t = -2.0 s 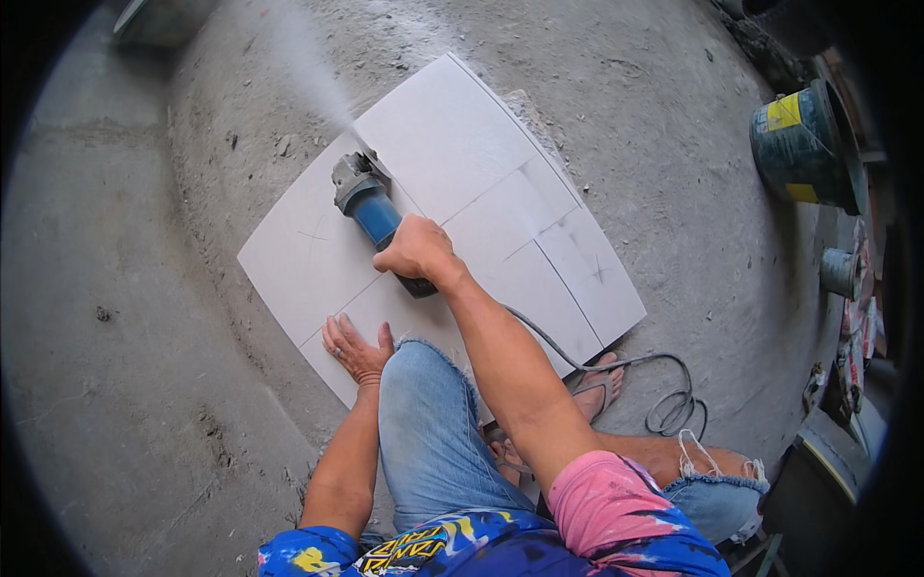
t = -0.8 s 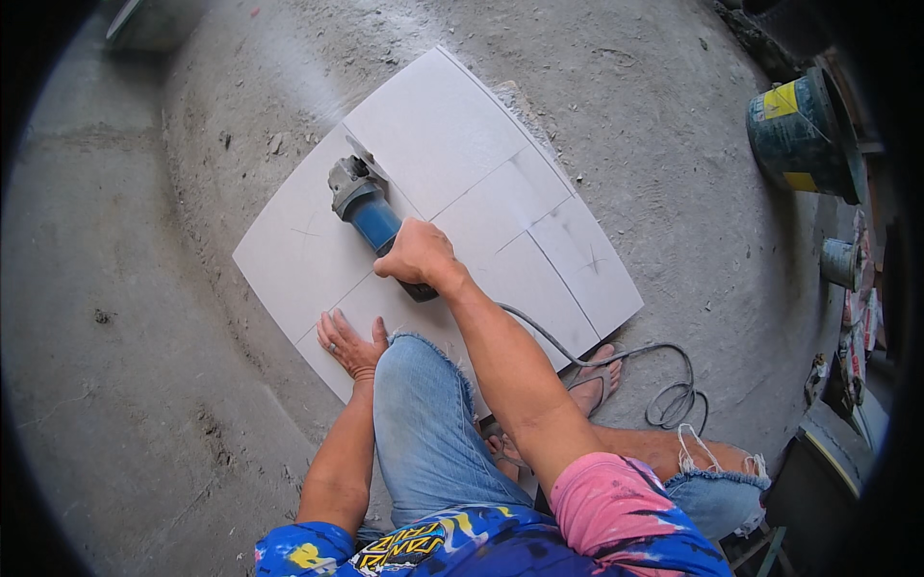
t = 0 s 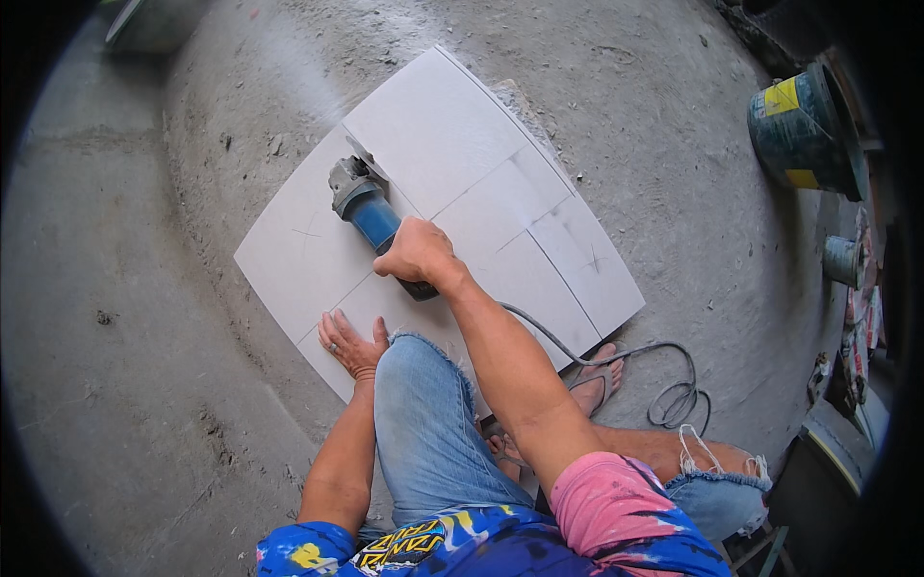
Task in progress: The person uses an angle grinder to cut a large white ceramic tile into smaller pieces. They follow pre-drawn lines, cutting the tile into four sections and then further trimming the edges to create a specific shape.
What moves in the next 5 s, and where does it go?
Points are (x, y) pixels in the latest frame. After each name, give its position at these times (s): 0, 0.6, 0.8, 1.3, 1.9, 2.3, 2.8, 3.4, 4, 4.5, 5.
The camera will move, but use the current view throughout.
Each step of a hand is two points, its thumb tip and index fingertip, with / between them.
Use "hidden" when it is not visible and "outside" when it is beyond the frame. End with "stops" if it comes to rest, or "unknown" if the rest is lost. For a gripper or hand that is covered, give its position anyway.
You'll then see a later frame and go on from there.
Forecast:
blue angle grinder: (372, 219) (380, 229) (379, 228) (379, 227) (381, 229) (388, 238) (387, 238) (386, 237) (392, 245) stops
right hand: (392, 268)/(405, 256) (398, 275)/(415, 264) (399, 276)/(415, 264) (398, 274)/(414, 263) (399, 277)/(415, 264) (408, 287)/(421, 273) (406, 287)/(420, 272) (406, 285)/(419, 273) (411, 293)/(424, 280) stops

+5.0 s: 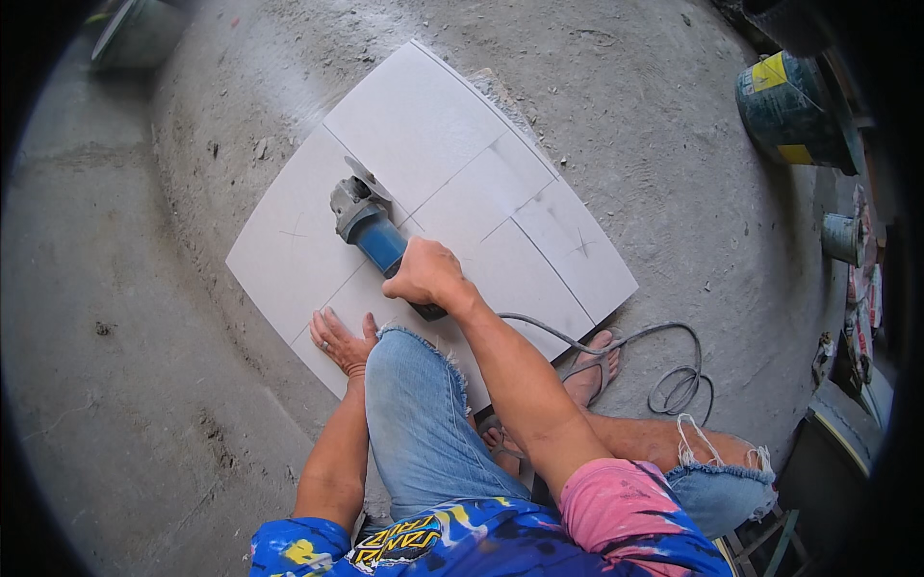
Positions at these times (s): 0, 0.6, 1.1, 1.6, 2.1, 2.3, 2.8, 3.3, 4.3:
blue angle grinder: (380, 242) (380, 243) (387, 252) stops
right hand: (400, 289)/(414, 274) (400, 290)/(414, 275) (407, 296)/(424, 279) stops

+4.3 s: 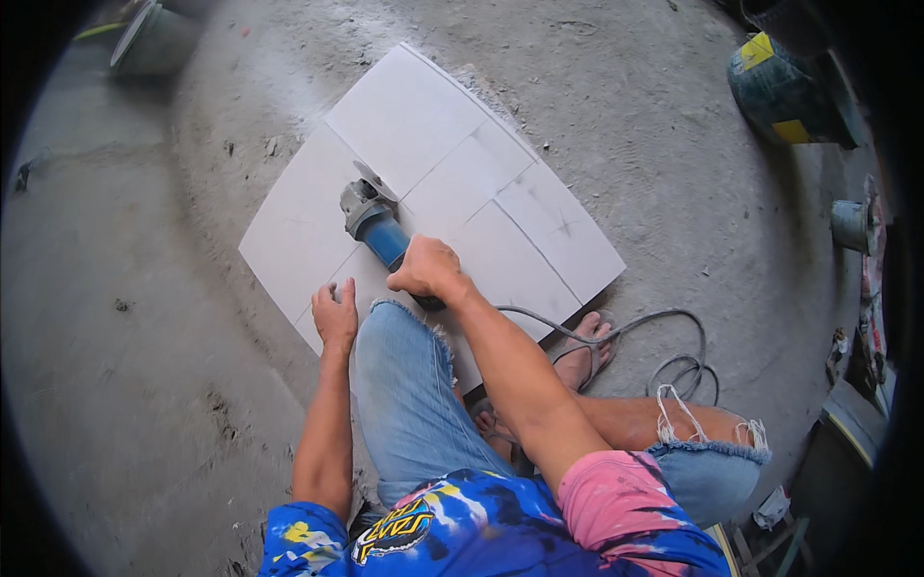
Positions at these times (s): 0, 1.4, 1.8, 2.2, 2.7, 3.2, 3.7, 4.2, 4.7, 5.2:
blue angle grinder: (384, 239) (378, 238) (377, 241) (375, 240) (371, 241) (365, 243) (371, 243) (515, 190) (568, 191) (559, 197)
left hand: (359, 281)/(337, 283) (403, 237)/(404, 250) stops

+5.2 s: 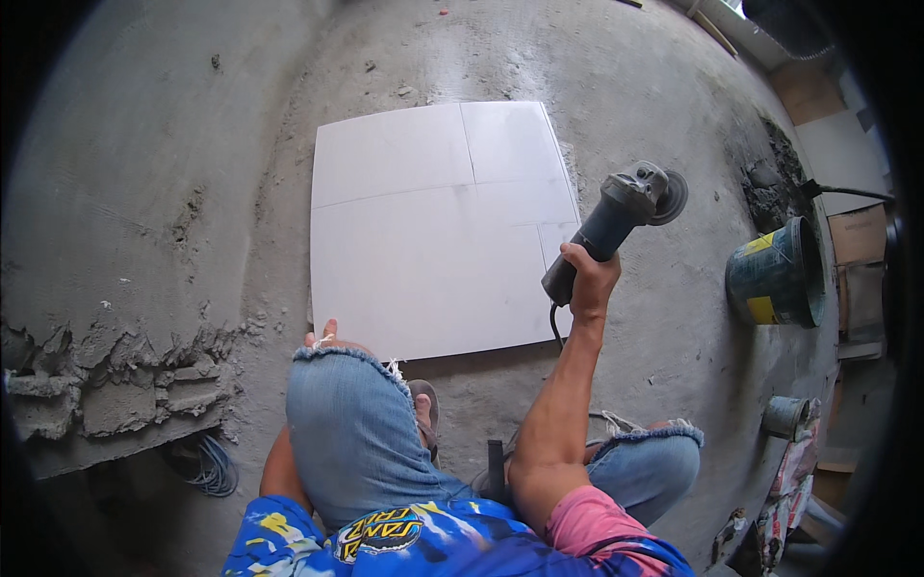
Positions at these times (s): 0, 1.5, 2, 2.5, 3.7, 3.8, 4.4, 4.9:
blue angle grinder: (603, 234) (591, 234) (611, 249) (627, 285) (565, 267) (584, 275) (599, 277) (547, 269)
large white ceramic tile: (442, 224) (461, 214) (456, 219) (477, 232) (470, 242) (467, 242) (487, 233) (491, 233)
left hand: (340, 327)/(323, 340) (416, 381)/(399, 390) (333, 203)/(314, 194) (341, 175)/(317, 171) (430, 398)/(444, 354) (436, 400)/(451, 358) (482, 382)/(495, 348) (400, 210)/(380, 183)
right hand: (568, 244)/(579, 238) (558, 247)/(569, 243) (576, 261)/(586, 258) (587, 302)/(599, 297) (532, 293)/(551, 287) (550, 298)/(568, 293) (561, 298)/(578, 291) (513, 290)/(535, 284)

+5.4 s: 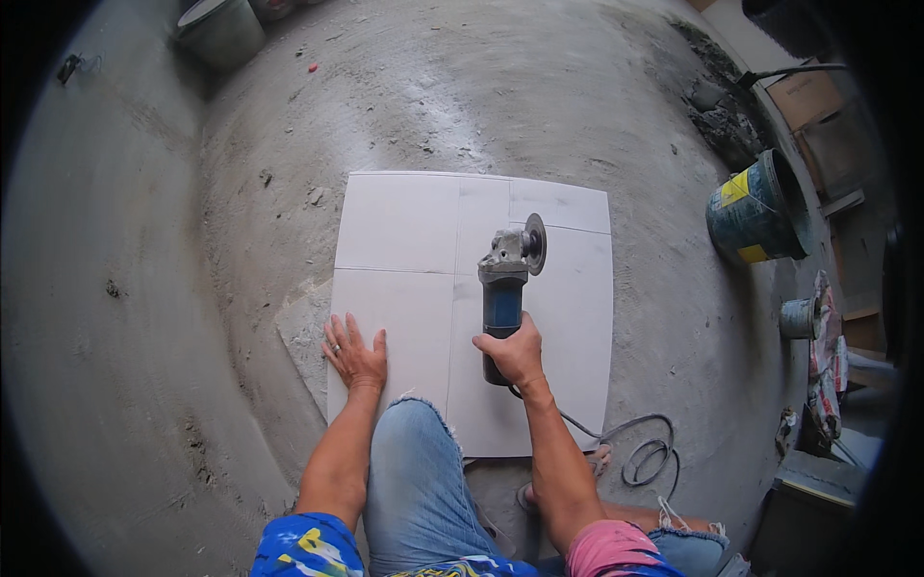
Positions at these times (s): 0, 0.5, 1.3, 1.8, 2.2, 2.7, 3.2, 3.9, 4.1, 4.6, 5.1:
blue angle grinder: (502, 303) (487, 222) (486, 205) stops
right hand: (481, 336)/(501, 323) (467, 250)/(488, 245) (467, 235)/(492, 231) (467, 234)/(492, 230) (468, 234)/(492, 232) (468, 234)/(489, 235) (469, 234)/(486, 238) stops

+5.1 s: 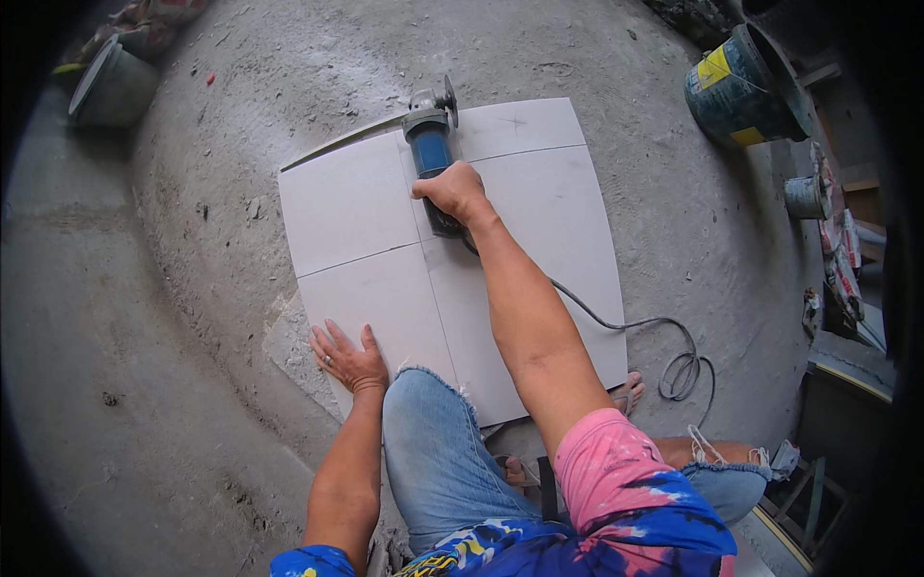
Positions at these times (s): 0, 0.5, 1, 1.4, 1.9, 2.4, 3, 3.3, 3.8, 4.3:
blue angle grinder: (430, 153) (432, 158) (434, 160) (434, 157) (434, 156) (435, 160) (438, 170) stops
right hand: (417, 194)/(439, 192) (419, 201)/(440, 198) (421, 202)/(443, 201) (421, 199)/(443, 199) (421, 198)/(443, 199) (422, 203)/(445, 201) (425, 214)/(447, 212) stops

